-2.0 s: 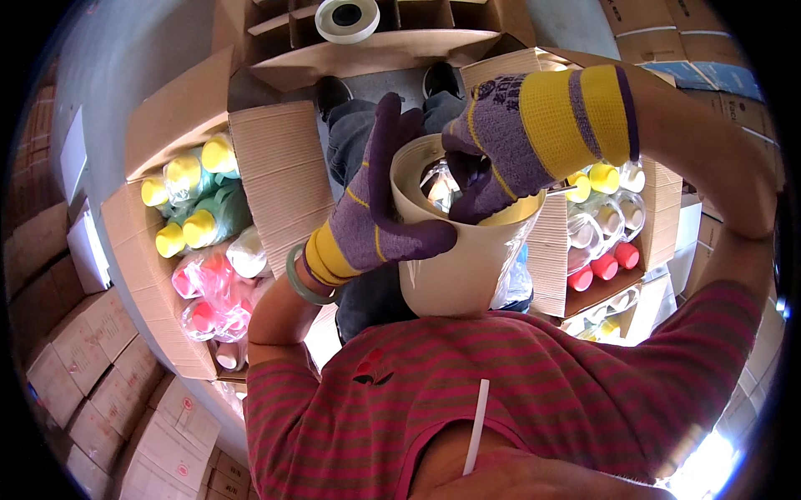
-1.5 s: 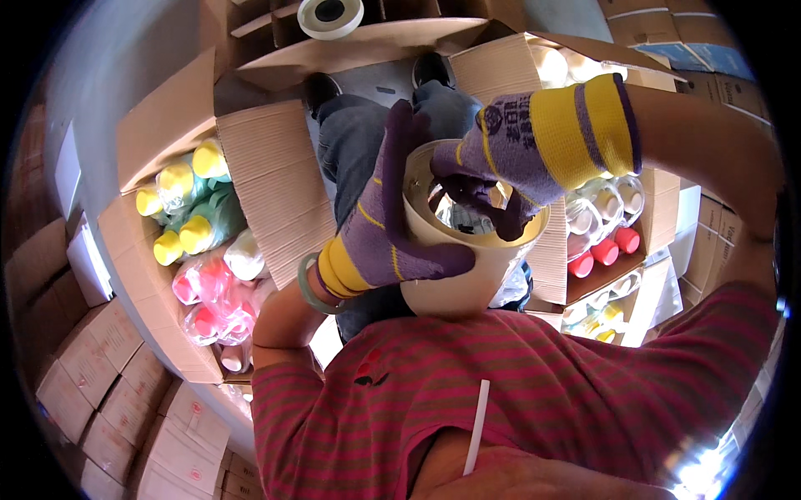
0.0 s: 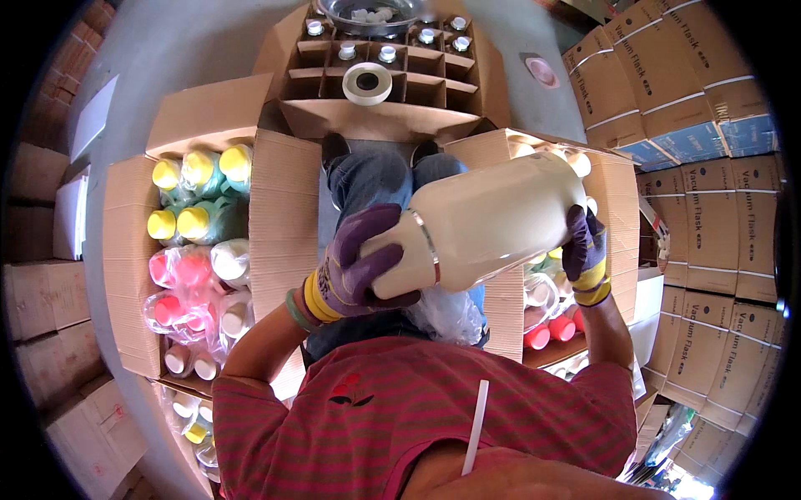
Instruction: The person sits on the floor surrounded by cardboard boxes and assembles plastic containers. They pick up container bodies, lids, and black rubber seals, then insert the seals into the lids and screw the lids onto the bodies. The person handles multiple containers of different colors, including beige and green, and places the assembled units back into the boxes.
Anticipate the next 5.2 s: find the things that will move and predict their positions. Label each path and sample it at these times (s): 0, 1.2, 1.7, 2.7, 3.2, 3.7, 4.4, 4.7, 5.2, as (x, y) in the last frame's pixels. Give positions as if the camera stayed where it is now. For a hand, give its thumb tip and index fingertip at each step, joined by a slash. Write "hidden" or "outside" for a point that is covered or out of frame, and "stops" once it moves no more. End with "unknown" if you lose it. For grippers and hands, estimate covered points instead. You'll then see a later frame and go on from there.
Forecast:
beige vacuum flask body: (498, 219) (496, 228) (491, 223) (495, 203) (529, 198) (511, 222) (411, 240) (417, 245) (417, 245)
beige flask cup cap: (398, 256) (403, 311) (403, 311) (403, 311) (363, 269) (385, 237) hidden hidden hidden
round beige screw lid with black center: (367, 82) (367, 82) (367, 82) (367, 82) (367, 82) (367, 82) (367, 82) (368, 85) (429, 74)
left hand: (416, 298)/(393, 234) (502, 299)/(426, 99) (486, 307)/(436, 99) (474, 260)/(398, 108) (368, 294)/(360, 215) (399, 282)/(346, 204) (354, 98)/(355, 88) (377, 107)/(372, 78) (432, 49)/(442, 23)
right hand: (579, 207)/(558, 196) (527, 229)/(505, 208) (500, 254)/(497, 223) (559, 228)/(529, 211) (582, 238)/(561, 220) (573, 258)/(580, 226) (434, 254)/(396, 201) (477, 155)/(437, 118) (419, 95)/(453, 20)

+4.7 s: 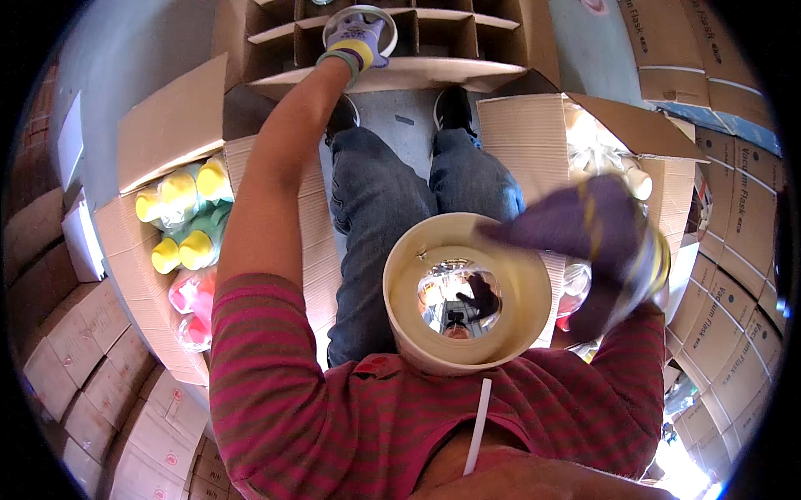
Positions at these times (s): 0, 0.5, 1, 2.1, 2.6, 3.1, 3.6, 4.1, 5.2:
beige vacuum flask body: (463, 300) (463, 300) (463, 300) (438, 331) (443, 332) (444, 333) (439, 330) (435, 324) (431, 336)
round beige screw lid with black center: (360, 31) (463, 115) (473, 196) (446, 249) (461, 234) (457, 238) (468, 248) (455, 251) (434, 249)
left hand: (379, 58)/(365, 19) (486, 96)/outside (330, 218)/(330, 160) (410, 280)/(464, 228) (394, 258)/(454, 220) (392, 269)/(456, 231) (430, 297)/(470, 249) (396, 272)/(435, 194) (426, 287)/(464, 209)
right hand: (540, 314)/(484, 224) (452, 215)/(562, 17) (542, 313)/(534, 248) (525, 294)/(479, 256) (547, 267)/(505, 221) (536, 285)/(502, 247) (529, 231)/(479, 212) (516, 243)/(493, 209) (557, 269)/(489, 244)

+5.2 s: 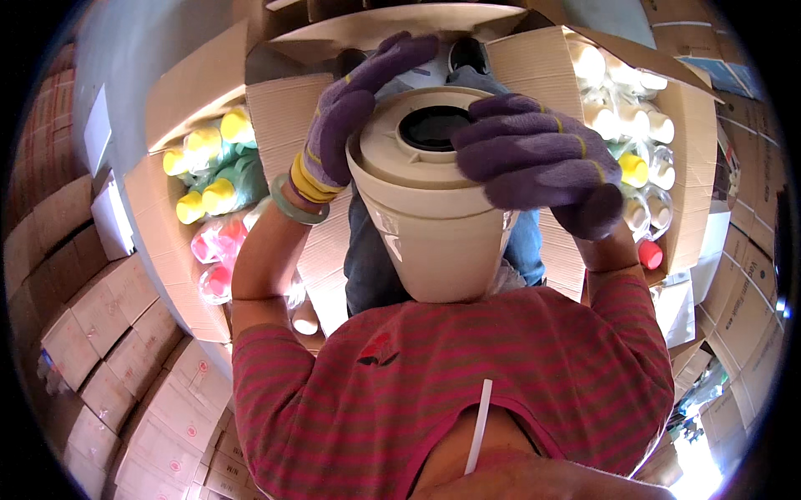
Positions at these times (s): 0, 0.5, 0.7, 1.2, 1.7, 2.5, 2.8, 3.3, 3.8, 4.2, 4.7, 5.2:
beige vacuum flask body: (441, 244) (445, 234) (447, 249) (444, 246) (438, 244) (433, 236) (456, 226) (446, 228) (438, 233) (452, 223) (452, 229) (447, 221)
round beige screw lid with black center: (434, 134) (446, 128) (458, 133) (443, 138) (437, 135) (437, 144) (475, 140) (459, 143) (433, 139) (462, 129) (461, 132) (448, 130)
left hand: (404, 112)/(443, 61) (389, 110)/(442, 64) (394, 87)/(434, 60) (406, 108)/(468, 62) (404, 107)/(467, 86) (402, 135)/(406, 145) (452, 163)/(474, 154) (421, 158)/(416, 160) (391, 137)/(425, 139) (430, 144)/(427, 142) (428, 120)/(433, 128) (406, 125)/(425, 110)
right hand: (553, 123)/(482, 112) (529, 131)/(461, 111) (497, 197)/(452, 139) (523, 154)/(476, 125) (484, 180)/(445, 128) (475, 228)/(441, 140) (527, 192)/(460, 121) (493, 216)/(448, 124) (475, 200)/(447, 126) (496, 204)/(433, 107) (500, 198)/(447, 101) (499, 194)/(450, 111)

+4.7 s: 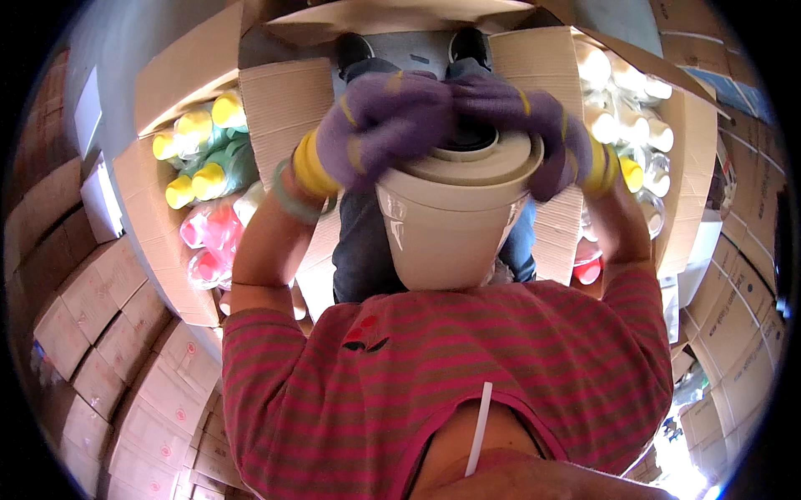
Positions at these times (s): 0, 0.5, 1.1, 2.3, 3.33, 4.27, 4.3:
beige vacuum flask body: (448, 237) (443, 227) (438, 228) (486, 333) (480, 354) (491, 363) (491, 359)
round beige screw lid with black center: (463, 140) (449, 134) (438, 138) (506, 254) (510, 311) (513, 315) (513, 307)
left hand: (430, 127)/(434, 133) (406, 127)/(426, 112) (394, 91)/(411, 105) (484, 331)/(498, 305) (458, 369)/(479, 349) (456, 374)/(484, 365) (460, 372)/(486, 362)
right hand: (497, 207)/(451, 107) (497, 201)/(453, 116) (493, 189)/(452, 120) (619, 162)/(597, 141) (549, 359)/(547, 357) (547, 305)/(534, 292) (548, 301)/(535, 285)

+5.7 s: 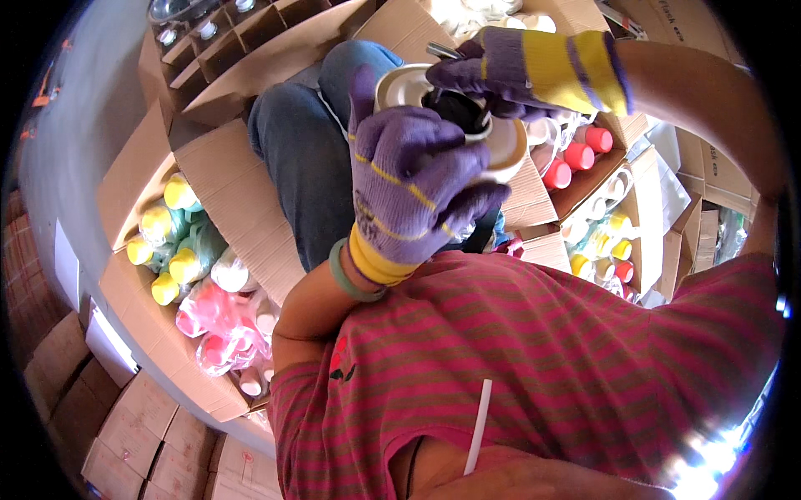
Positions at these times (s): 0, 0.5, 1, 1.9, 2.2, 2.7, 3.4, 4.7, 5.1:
beige vacuum flask body: (466, 187) (468, 232) (465, 204) (437, 214) (460, 228) (468, 240) (433, 209) (365, 158) (355, 151)
beige flask cup cap: hidden hidden hidden hidden hidden hidden hidden (419, 228) (398, 226)
round beige screw lid with black center: (453, 117) (463, 169) (457, 136) (440, 123) (452, 145) (457, 169) (430, 132) (319, 88) (319, 81)
metal pronged wrench: (453, 59) (544, 171) (453, 71) (426, 77) (527, 130) (536, 136) (423, 117) hidden (471, 69)
clear plastic bag: (463, 232) (463, 232) (463, 232) (463, 232) (463, 232) (463, 232) (463, 232) (444, 149) (361, 4)
left hand: (489, 196)/(480, 161) (453, 271)/(454, 229) (482, 221)/(473, 181) (471, 195)/(454, 159) (464, 252)/(448, 205) (446, 270)/(441, 223) (449, 211)/(426, 176) (305, 133)/(290, 112) (288, 22)/outside
right hand: (424, 82)/(455, 96) (515, 170)/(491, 125) (453, 110)/(468, 84) (431, 107)/(449, 89) (496, 151)/(476, 107) (416, 137)/(415, 105) (434, 112)/(434, 96) (464, 118)/(453, 104) outside

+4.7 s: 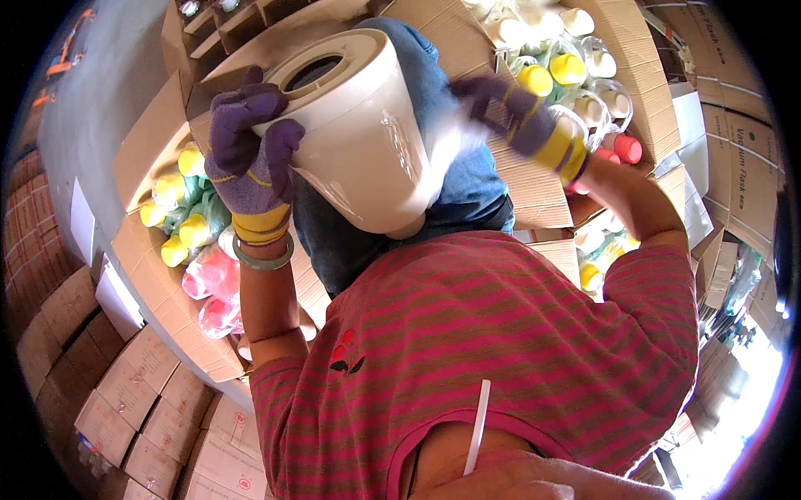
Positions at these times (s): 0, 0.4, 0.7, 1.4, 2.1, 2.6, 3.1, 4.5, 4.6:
beige vacuum flask body: (363, 147) (354, 140) (354, 140) (378, 150) (115, 235) (200, 230) (216, 214) stops
beige flask cup cap: (405, 229) (385, 224) hidden hidden (99, 244) (185, 222) (211, 211) stops
round beige screw lid with black center: (315, 75) (318, 67) (318, 67) (350, 69) hidden hidden hidden hidden hidden
clear plastic bag: (448, 144) outside outside (360, 115) (100, 275) (199, 226) (213, 215) stops
green flask with yellow cap: (206, 221) (206, 221) (206, 221) (206, 221) (206, 221) (206, 221) (205, 220) (312, 55) (359, 56)
left hand: (296, 123)/(279, 103) (285, 7)/outside outside (364, 252)/(371, 233) (60, 247)/(60, 207) (184, 220)/(181, 222) (181, 208)/(183, 206) (321, 153)/(261, 111) (324, 150)/(294, 116)
right hand: (476, 112)/(466, 96) outside outside (457, 197)/(424, 178) (103, 108)/(80, 100) (180, 181)/(185, 174) (214, 185)/(210, 175) (396, 101)/(370, 37) (428, 123)/(413, 78)

